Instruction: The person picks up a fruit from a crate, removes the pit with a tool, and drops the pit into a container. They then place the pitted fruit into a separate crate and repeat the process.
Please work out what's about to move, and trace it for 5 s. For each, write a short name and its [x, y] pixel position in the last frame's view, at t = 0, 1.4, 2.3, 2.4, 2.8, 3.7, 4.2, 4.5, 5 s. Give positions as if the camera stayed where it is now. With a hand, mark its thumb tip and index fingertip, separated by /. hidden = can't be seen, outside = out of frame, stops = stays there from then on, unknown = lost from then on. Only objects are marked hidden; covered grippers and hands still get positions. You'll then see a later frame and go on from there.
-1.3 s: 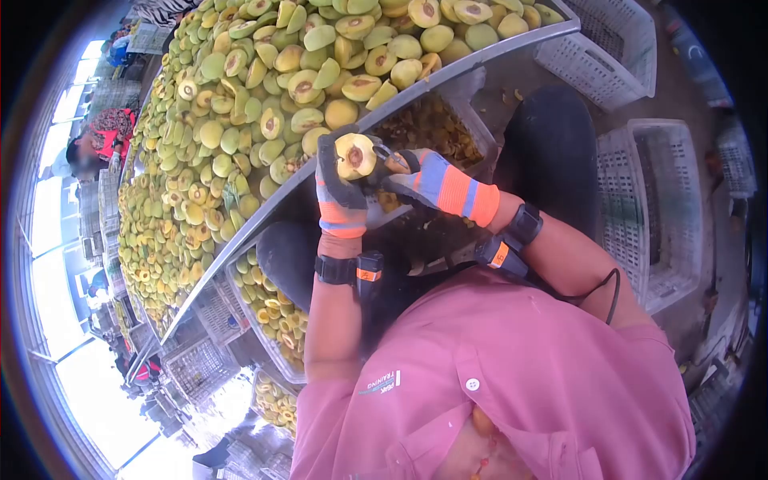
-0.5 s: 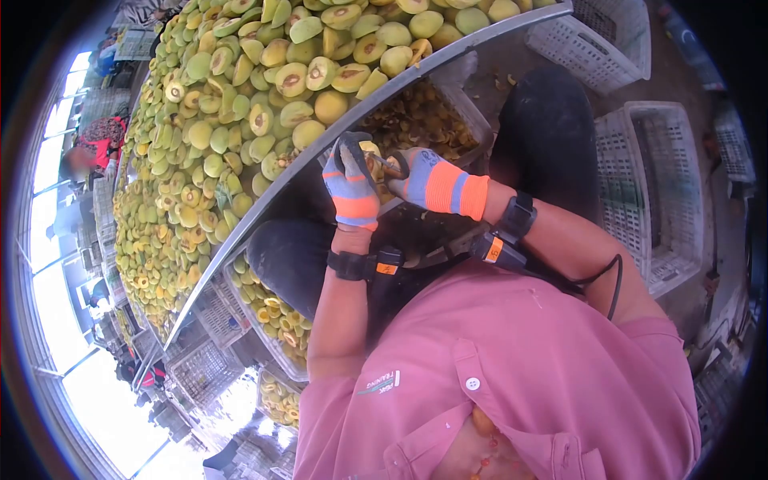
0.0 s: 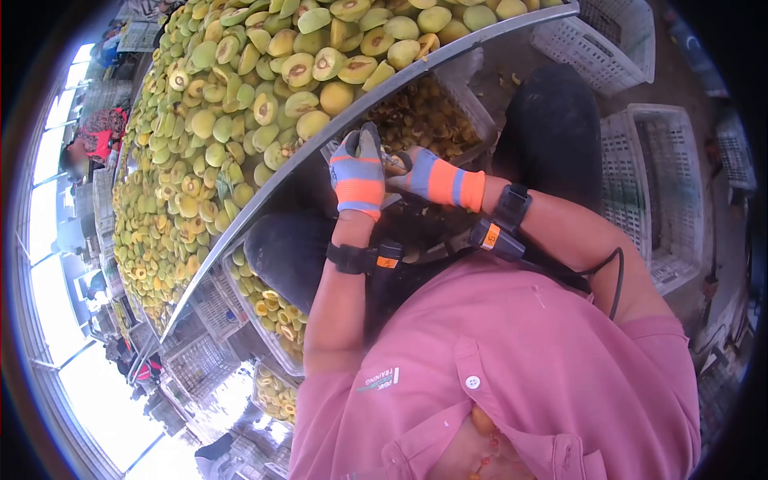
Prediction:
wooden-handled pitting tool: [394, 164] [408, 171] [393, 181] [392, 182] [396, 175] [413, 143] [392, 129] [392, 128] [397, 121]
yellow-green peach half: hidden [379, 170] [271, 311] [270, 306] hidden hidden hidden hidden hidden
yellow-green peach half: [298, 68] [298, 68] [298, 68] [298, 68] [298, 68] [324, 97] [343, 120] [366, 132] [375, 154]
left hand: [366, 136]/[374, 137] [384, 163]/[373, 145] [279, 304]/[270, 302] [280, 300]/[272, 297] [298, 278]/[279, 282] [339, 70]/[313, 51] [349, 116]/[337, 96] [377, 137]/[356, 103] [377, 135]/[360, 107]
right hand: [390, 182]/[394, 180] [415, 199]/[409, 217] [381, 195]/[397, 205] [382, 196]/[397, 205] [387, 195]/[399, 201] [405, 162]/[407, 166] [387, 147]/[389, 141] [387, 148]/[391, 142] [384, 141]/[384, 129]

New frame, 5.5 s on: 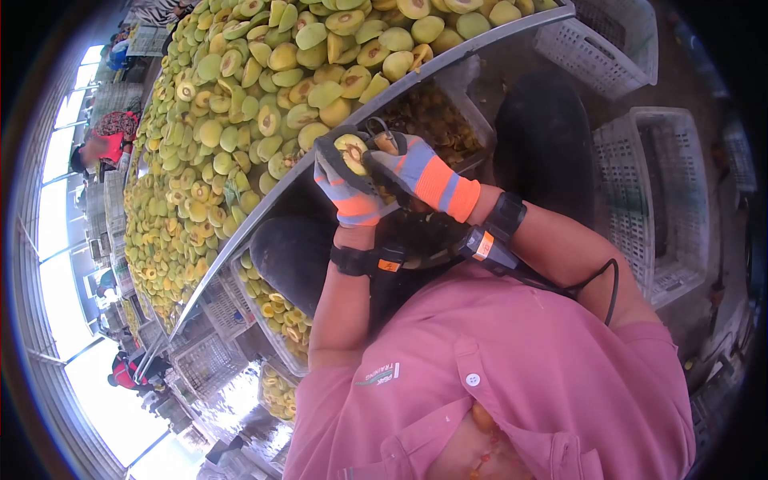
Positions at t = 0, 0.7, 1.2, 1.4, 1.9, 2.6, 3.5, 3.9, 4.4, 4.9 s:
wooden-handled pitting tool: [384, 142] [384, 154] [388, 156] [388, 161] [394, 161] [397, 165] [404, 205] [393, 193] [393, 178] [400, 189]
yellow-green peach half: [352, 154] [364, 155] [370, 152] [371, 158] [363, 153] [373, 156] [393, 192] [371, 193] [256, 252] hidden
left hand: [334, 142]/[349, 130] [332, 140]/[362, 132] [353, 139]/[368, 129] [349, 141]/[370, 133] [361, 137]/[375, 134] [369, 146]/[376, 136] [391, 179]/[403, 180] [386, 181]/[387, 168] [232, 255]/[248, 230] [310, 335]/[303, 336]
right hand: [366, 156]/[370, 157] [381, 172]/[382, 163] [387, 176]/[386, 173] [393, 179]/[392, 174] [390, 182]/[396, 181] [393, 185]/[397, 184] [409, 231]/[410, 234] [408, 222]/[398, 236] [382, 196]/[397, 202] [397, 213]/[404, 214]

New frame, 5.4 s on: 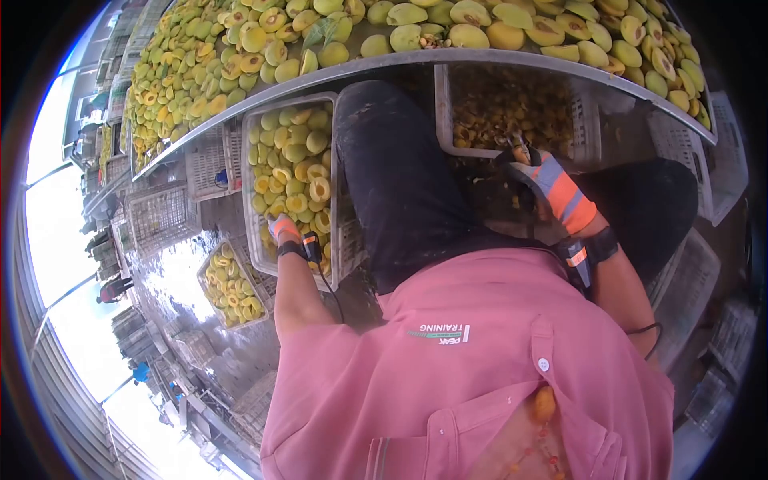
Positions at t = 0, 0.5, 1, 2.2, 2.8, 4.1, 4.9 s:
wooden-handled pitting tool: [520, 152] [521, 152] [514, 152] [593, 128] [622, 117] [553, 136] [569, 123]
left hand: [290, 228]/[283, 222] [281, 209]/[276, 204] [296, 179]/[296, 177] [561, 6]/outside [564, 108]/[595, 81] [270, 175]/[267, 168] [378, 142]/[378, 121]
right hand: [506, 165]/[508, 168] [509, 164]/[512, 163] [500, 168]/[498, 164] [582, 132]/[575, 141] [617, 118]/[597, 133] [539, 138]/[523, 141] [561, 121]/[537, 126]

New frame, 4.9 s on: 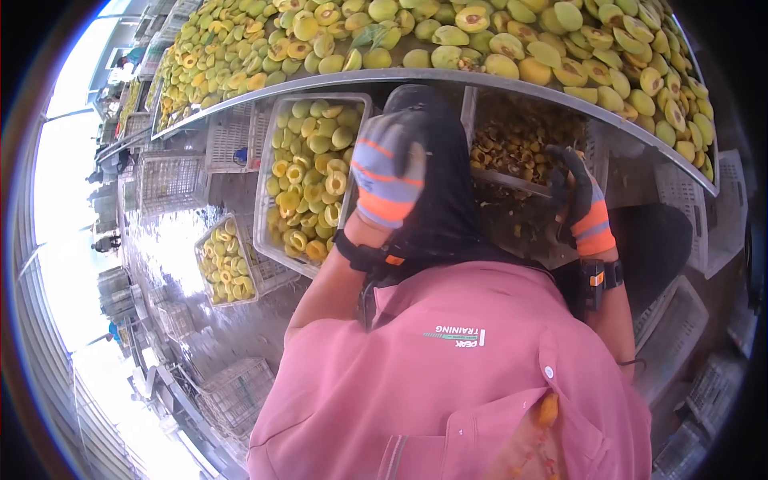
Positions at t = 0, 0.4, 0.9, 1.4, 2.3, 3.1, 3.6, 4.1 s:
wooden-handled pitting tool: [578, 156] [549, 164] [540, 152] [530, 139] [551, 134] [544, 154] stops
yellow-green peach half: [473, 18] [473, 18] [473, 18] [473, 18] [511, 104] [533, 123] [534, 129] [535, 122]
left hand: [410, 140]/[414, 121] [286, 190]/[285, 191] [292, 165]/[285, 167] [423, 28]/[417, 15] [512, 89]/[511, 78] [551, 120]/[556, 114] [556, 130]/[558, 122] [557, 123]/[560, 123]
right hand: [571, 153]/[550, 155] [539, 188]/[532, 167] [532, 181]/[524, 178] [519, 148]/[518, 157] [539, 143]/[531, 138] [532, 165]/[526, 160] [536, 175]/[530, 168] [530, 174]/[526, 168]

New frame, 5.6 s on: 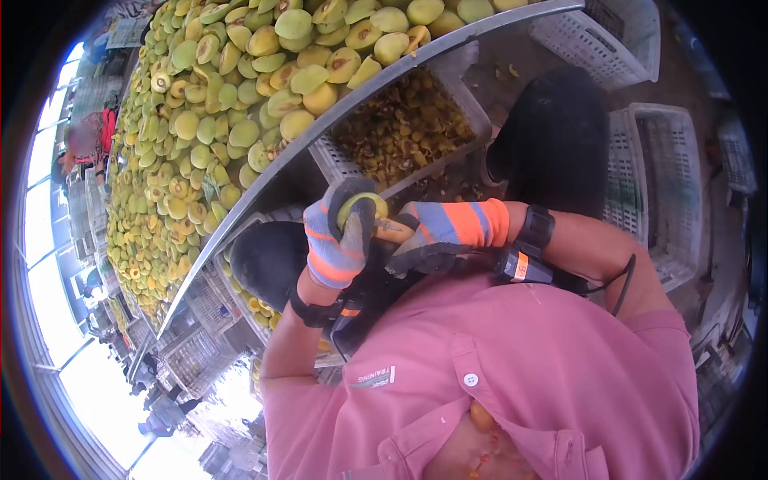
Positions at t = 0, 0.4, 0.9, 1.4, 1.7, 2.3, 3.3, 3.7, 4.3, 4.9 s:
wooden-handled pitting tool: [392, 230] [395, 217] [402, 198] [400, 198] [401, 222] [411, 201] [376, 149] [363, 168] [381, 131] [391, 182]
yellow-green peach half: [362, 210] [366, 196] [385, 180] [384, 171] [374, 186] [392, 170] [350, 164] [327, 175] [281, 198] hidden
left hand: [359, 196]/[367, 183] [357, 179]/[368, 169] [376, 171]/[379, 156] [374, 159]/[376, 154] [377, 184]/[378, 168] [381, 156]/[385, 148] [328, 157]/[339, 138] [344, 163]/[358, 152] [259, 213]/[260, 189] [294, 363]/[291, 361]
right hand: [394, 265]/[399, 265] [401, 247]/[403, 257] [403, 227]/[397, 231] [407, 221]/[401, 235] [412, 235]/[406, 246] [425, 215]/[408, 233] [361, 180]/[365, 158] [364, 191]/[375, 163] [380, 158]/[375, 136] [394, 202]/[387, 184]

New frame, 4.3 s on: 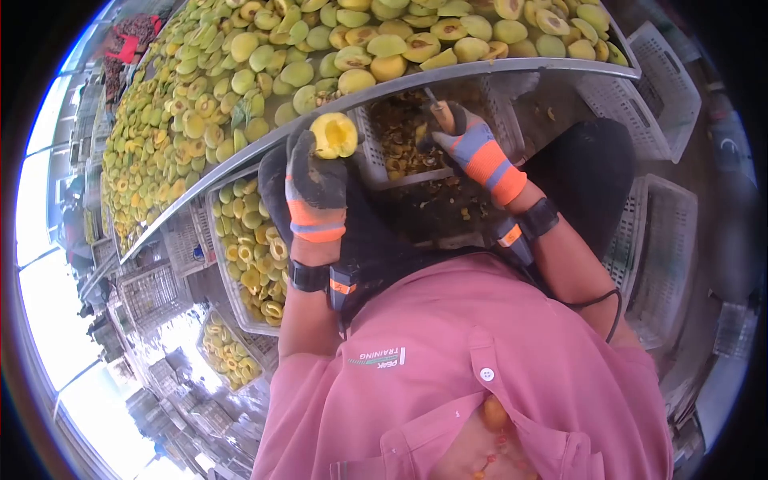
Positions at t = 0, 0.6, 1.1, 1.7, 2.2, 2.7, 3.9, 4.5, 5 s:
wooden-handled pitting tool: [442, 114] [427, 166] [426, 168] [425, 157] [420, 175] [424, 172] [420, 174] [424, 144] [446, 117]
left hand: [307, 139]/[315, 119] [257, 323]/[254, 321] [292, 312]/[282, 315] [247, 212]/[246, 206] [274, 302]/[264, 311] [272, 304]/[271, 305] [282, 280]/[281, 282] [254, 232]/[250, 219] [275, 222]/[278, 198]
right hand: [432, 137]/[433, 117] [424, 185]/[421, 167] [423, 188]/[419, 171] [424, 174]/[426, 155] [421, 191]/[421, 178] [426, 186]/[428, 174] [420, 189]/[420, 173] [414, 167]/[411, 156] [439, 142]/[438, 128]

